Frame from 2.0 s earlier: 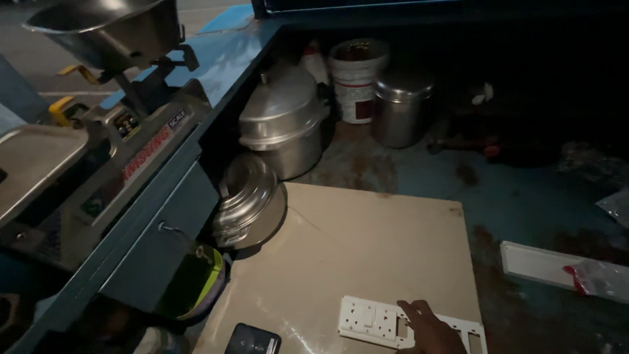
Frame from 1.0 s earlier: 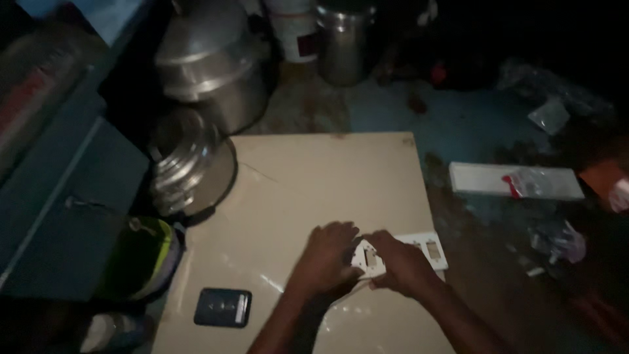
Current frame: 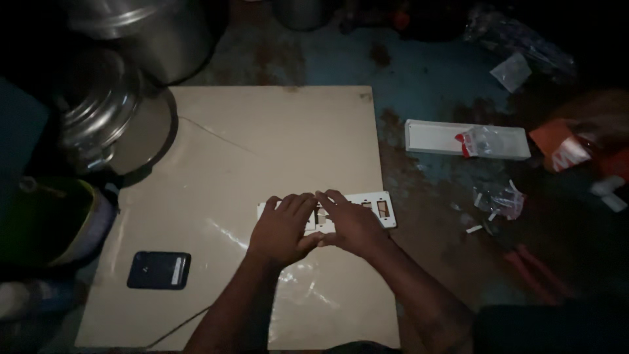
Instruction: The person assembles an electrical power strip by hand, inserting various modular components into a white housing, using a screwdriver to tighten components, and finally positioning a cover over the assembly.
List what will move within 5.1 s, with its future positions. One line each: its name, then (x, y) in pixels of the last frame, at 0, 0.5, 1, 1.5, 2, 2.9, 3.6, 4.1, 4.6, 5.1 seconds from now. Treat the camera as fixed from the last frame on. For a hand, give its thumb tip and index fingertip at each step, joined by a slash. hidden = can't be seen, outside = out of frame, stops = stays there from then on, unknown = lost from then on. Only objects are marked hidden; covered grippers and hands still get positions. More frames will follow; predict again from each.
white switchboard faceplate: (327, 214) (325, 214) (324, 208) (328, 213) (331, 205) (327, 195) (319, 192) (328, 195) stops
yellow screwdriver: hidden hidden hidden hidden hidden (356, 249) (341, 241) (339, 218) stops
left hand: (326, 238)/(314, 199) (323, 235)/(312, 197) (322, 232)/(310, 193) (313, 240)/(310, 191) (317, 236)/(310, 205) (324, 214)/(315, 204) (306, 211)/(307, 201) (315, 215)/(314, 203) stops
right hand: (320, 245)/(318, 193) (318, 242)/(318, 193) (387, 208)/(404, 180) (387, 202)/(402, 184) (340, 228)/(353, 210) (333, 222)/(335, 220) (332, 232)/(326, 213) (329, 221)/(331, 213) (328, 215)/(333, 209) (326, 217)/(330, 210)

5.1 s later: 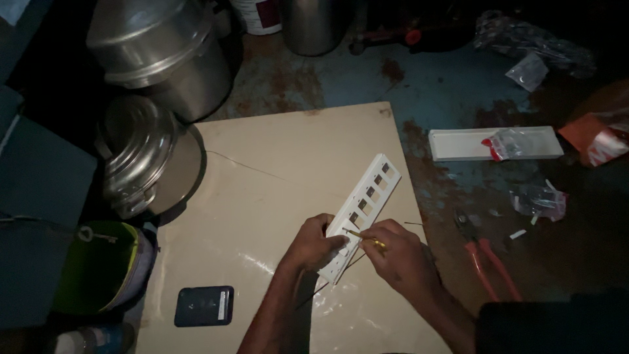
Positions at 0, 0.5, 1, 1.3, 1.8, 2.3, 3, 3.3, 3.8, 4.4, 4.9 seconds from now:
left hand: (344, 240)/(342, 228) (347, 244)/(341, 227) (347, 245)/(340, 228) (348, 245)/(341, 229) (354, 248)/(338, 228) (359, 243)/(335, 231) (357, 240)/(333, 231) (354, 240)/(334, 230) (354, 240)/(336, 228) stops
right hand: (361, 244)/(363, 235) (361, 240)/(372, 237) (364, 240)/(377, 244) (364, 240)/(378, 244) (360, 242)/(369, 240) (357, 243)/(365, 238) (355, 238)/(370, 243) (364, 246)/(360, 237) (356, 245)/(362, 240) (357, 231)/(368, 240) (359, 240)/(364, 239)

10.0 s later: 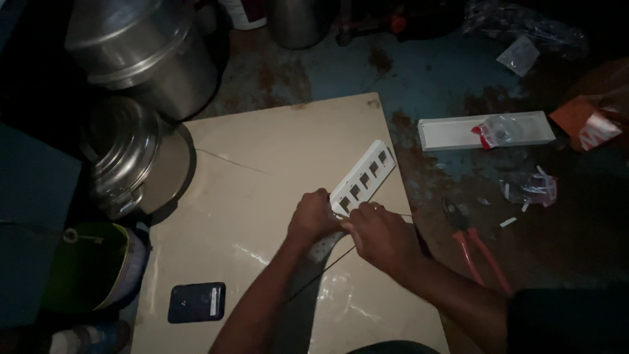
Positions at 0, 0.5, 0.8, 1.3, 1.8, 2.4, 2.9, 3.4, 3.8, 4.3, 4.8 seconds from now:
white switchboard faceplate: (345, 204) (341, 204) (341, 205) (331, 205) (332, 202) (334, 205) stops
left hand: (349, 228)/(327, 207) (350, 230)/(325, 210) (347, 231)/(323, 210) (332, 227)/(316, 215) (330, 221)/(314, 209) (332, 221)/(316, 205) (330, 225)/(319, 206) (324, 233)/(320, 219) (326, 228)/(316, 216) (331, 230)/(309, 217) (331, 226)/(311, 215)
right hand: (346, 225)/(357, 223) (348, 230)/(354, 227) (344, 223)/(353, 222) (339, 229)/(347, 227) (341, 226)/(345, 222) (338, 219)/(343, 231) (335, 222)/(342, 232) (336, 226)/(343, 227) (339, 235)/(344, 227) (339, 233)/(340, 224) (334, 223)/(346, 223)

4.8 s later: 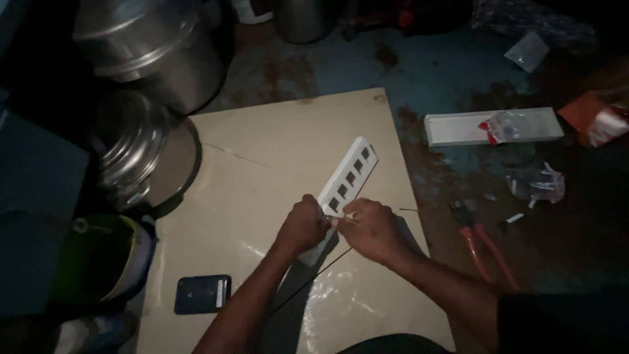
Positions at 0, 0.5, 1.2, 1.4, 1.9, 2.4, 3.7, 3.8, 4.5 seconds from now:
yellow screwdriver: (350, 220) (344, 218) (339, 219) (335, 218) (334, 215) (330, 213) (336, 217) (340, 216) (335, 214)
right hand: (336, 220)/(348, 219) (335, 220)/(348, 218) (333, 220)/(341, 216) (332, 222)/(339, 221) (337, 224)/(338, 218) (345, 223)/(338, 210) (334, 209)/(339, 223) (338, 221)/(346, 217) (330, 219)/(339, 216)

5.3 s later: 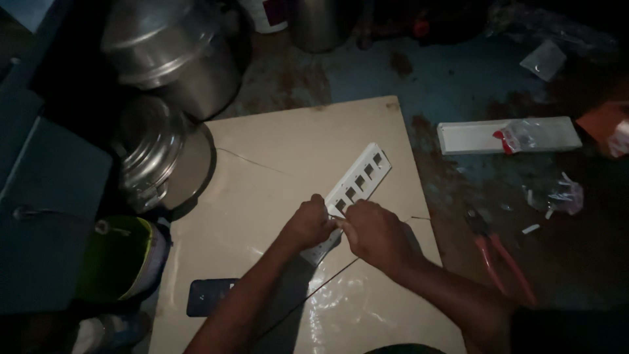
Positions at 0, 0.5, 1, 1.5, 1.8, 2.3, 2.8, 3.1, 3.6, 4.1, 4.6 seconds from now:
white switchboard faceplate: (341, 206) (341, 205) (342, 214) (339, 203) (337, 207) (352, 203) (345, 213) (347, 216) (347, 217) (344, 216) (344, 223)
yellow screwdriver: (344, 220) (347, 222) (349, 226) (369, 209) (365, 210) (378, 211) (363, 236) (365, 232) (364, 235) (376, 235) (371, 240)
left hand: (338, 223)/(318, 210) (338, 221)/(320, 211) (339, 229)/(323, 220) (342, 225)/(343, 212) (343, 234)/(349, 217) (342, 227)/(345, 219) (336, 233)/(336, 222) (339, 239)/(339, 230) (343, 239)/(340, 229) (329, 235)/(342, 228) (337, 235)/(342, 233)
right hand: (340, 225)/(350, 226) (337, 225)/(352, 230) (354, 224)/(357, 234) (352, 215)/(351, 216) (354, 220)/(348, 217) (367, 218)/(362, 218) (357, 243)/(359, 232) (357, 238)/(360, 227) (357, 240)/(362, 231) (367, 241)/(371, 231) (363, 247)/(367, 236)

